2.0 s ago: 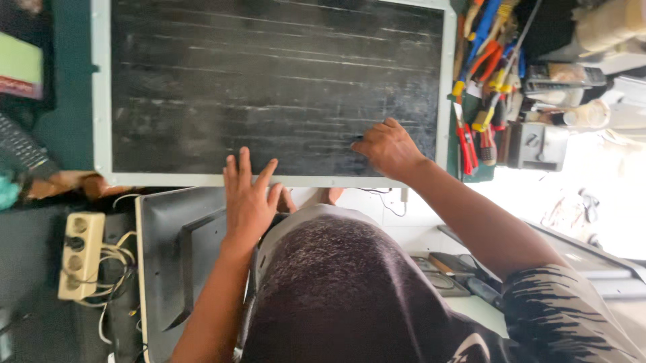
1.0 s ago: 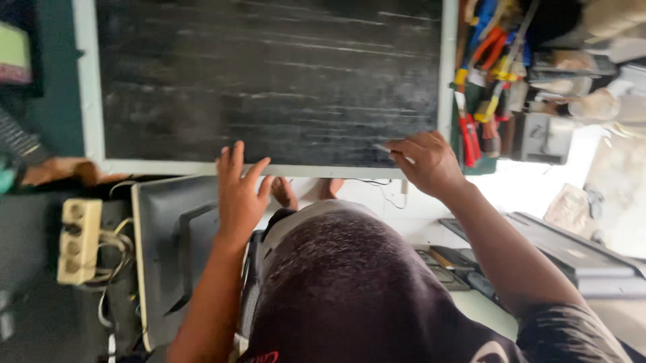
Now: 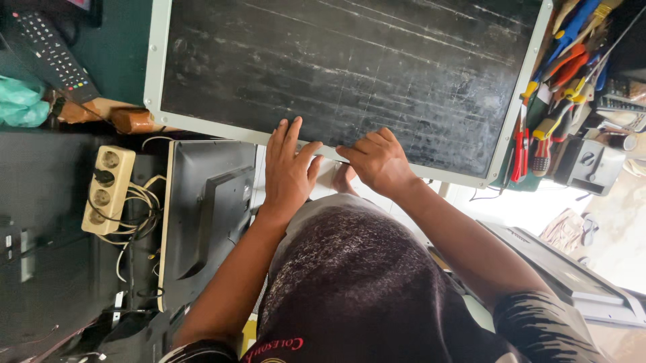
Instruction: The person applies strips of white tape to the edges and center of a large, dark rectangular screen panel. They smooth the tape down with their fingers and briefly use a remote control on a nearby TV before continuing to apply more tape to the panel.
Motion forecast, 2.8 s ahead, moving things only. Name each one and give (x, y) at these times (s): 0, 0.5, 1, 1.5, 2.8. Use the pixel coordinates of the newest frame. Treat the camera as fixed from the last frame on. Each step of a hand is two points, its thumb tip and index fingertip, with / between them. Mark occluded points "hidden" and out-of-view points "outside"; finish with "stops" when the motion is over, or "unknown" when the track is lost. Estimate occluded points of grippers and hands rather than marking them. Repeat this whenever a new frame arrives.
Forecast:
silver cutter blade: (338, 149) (353, 151) (416, 165) (464, 175) (500, 173)
right hand: (347, 153)/(342, 153) (360, 152)/(355, 155) (427, 168)/(421, 171) (471, 177)/(465, 181) (516, 182)/(509, 177)

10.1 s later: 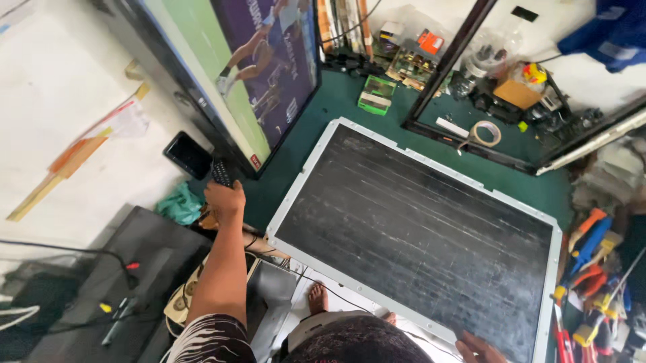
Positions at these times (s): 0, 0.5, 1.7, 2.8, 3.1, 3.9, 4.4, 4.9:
silver cutter blade: (457, 336) (459, 348) (479, 318) (479, 198) (476, 189) (470, 190) (470, 191) (469, 195)
left hand: (235, 181)/(215, 184) (238, 184)/(227, 183) (473, 315)/(471, 312) (470, 194)/(468, 192) (467, 187)/(464, 183) (463, 188)/(459, 186) stops
right hand: (459, 342)/(463, 336) (462, 359)/(466, 351) (487, 324)/(485, 322) (487, 204)/(489, 198) (486, 194)/(486, 190) (482, 197)/(482, 194) (479, 199)/(477, 195) (477, 202)/(475, 198)

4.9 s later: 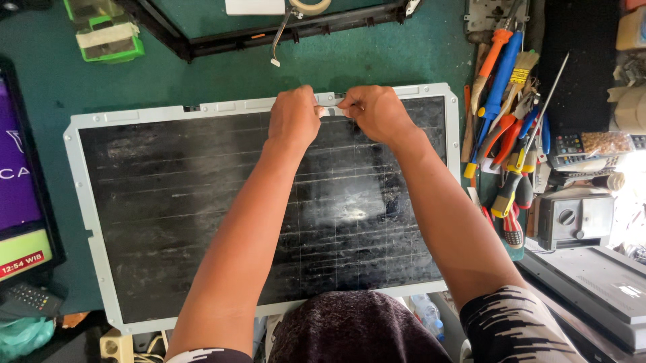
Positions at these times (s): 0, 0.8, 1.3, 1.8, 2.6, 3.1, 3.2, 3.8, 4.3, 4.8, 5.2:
silver cutter blade: (331, 111) (334, 146) (337, 177) (340, 207) (343, 228) (343, 243) (342, 244) (342, 259) (344, 275) (345, 280) (345, 280)
narrow translucent film strip: hidden (332, 123) (336, 154) (339, 183) (343, 203) (341, 218) (343, 220) (342, 228) (342, 245) (343, 250) (343, 251)
left hand: (319, 112)/(312, 109) (323, 147)/(316, 145) (327, 177)/(320, 176) (330, 211)/(322, 207) (331, 232)/(325, 229) (333, 250)/(326, 247) (333, 253)/(326, 249) (334, 265)/(328, 265) (336, 287)/(330, 286) stops
right hand: (346, 113)/(342, 107) (349, 147)/(346, 142) (352, 178)/(349, 173) (354, 206)/(352, 202) (357, 230)/(355, 226) (355, 240)/(353, 235) (355, 242)/(353, 238) (355, 257)/(354, 252) (356, 270)/(354, 266) (358, 276)/(355, 271) (358, 277)/(355, 273)

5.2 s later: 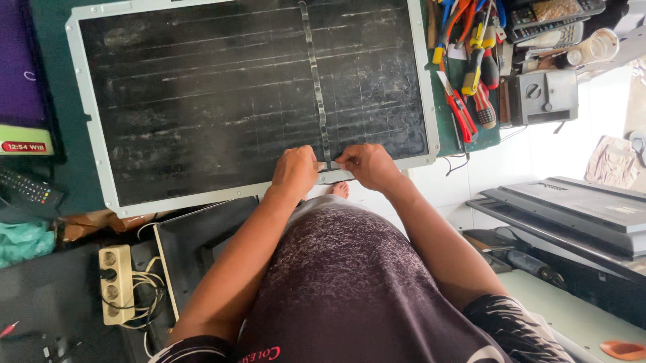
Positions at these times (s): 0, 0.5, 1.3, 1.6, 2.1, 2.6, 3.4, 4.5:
silver cutter blade: (328, 165) (332, 167) (383, 157) (387, 158) (391, 155) (402, 160) (404, 158) (405, 152)
narrow translucent film strip: (325, 139) (326, 139) (324, 127) (324, 127) (317, 110) (267, 103) (196, 120) (196, 120)
left hand: (317, 166)/(314, 168) (319, 166)/(314, 167) (329, 176)/(327, 173) (286, 143)/(286, 140) (327, 130)/(308, 132) (269, 106)/(263, 110) (318, 124)/(318, 112) unknown
right hand: (341, 165)/(338, 162) (343, 167)/(340, 163) (397, 170)/(397, 161) (399, 170)/(399, 162) (404, 168)/(404, 159) (415, 176)/(414, 167) (418, 174)/(419, 166) (419, 163)/(418, 156)

